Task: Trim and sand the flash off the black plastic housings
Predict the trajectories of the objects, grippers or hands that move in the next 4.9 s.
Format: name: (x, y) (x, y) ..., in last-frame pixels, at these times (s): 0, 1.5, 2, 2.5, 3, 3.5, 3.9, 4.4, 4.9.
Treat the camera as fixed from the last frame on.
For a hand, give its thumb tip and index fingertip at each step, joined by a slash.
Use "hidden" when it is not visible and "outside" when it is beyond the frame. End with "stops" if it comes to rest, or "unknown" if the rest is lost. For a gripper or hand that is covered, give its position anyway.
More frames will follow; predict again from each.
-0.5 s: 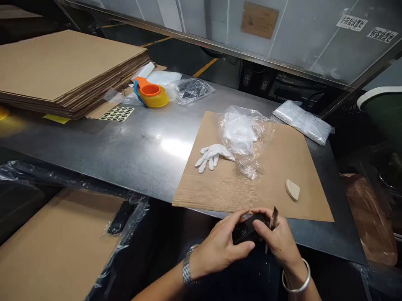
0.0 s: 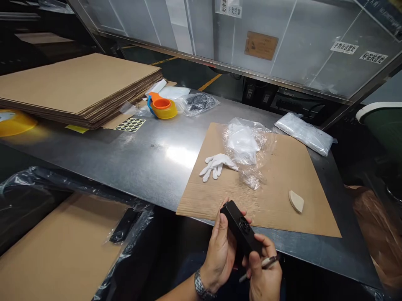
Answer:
black plastic housing: (242, 229) (230, 258) (228, 255) (228, 254) (227, 255) (225, 256) (226, 256) stops
metal trimming knife: (267, 263) (248, 234) (247, 241) (246, 239) (246, 238) (247, 236) (248, 235) (245, 231) (243, 231)
left hand: (222, 211)/(228, 201) (232, 225)/(232, 212) (230, 223)/(231, 212) (230, 223)/(230, 212) (230, 223)/(230, 213) (228, 221)/(229, 211) (230, 224)/(232, 213) (230, 226)/(231, 214) (231, 227)/(232, 215)
right hand: (254, 252)/(256, 237) (253, 239)/(251, 249) (253, 248)/(250, 232) (253, 245)/(250, 234) (251, 244)/(249, 234) (253, 241)/(250, 230) (257, 239)/(251, 245) (252, 230)/(255, 248) (250, 230)/(255, 249)

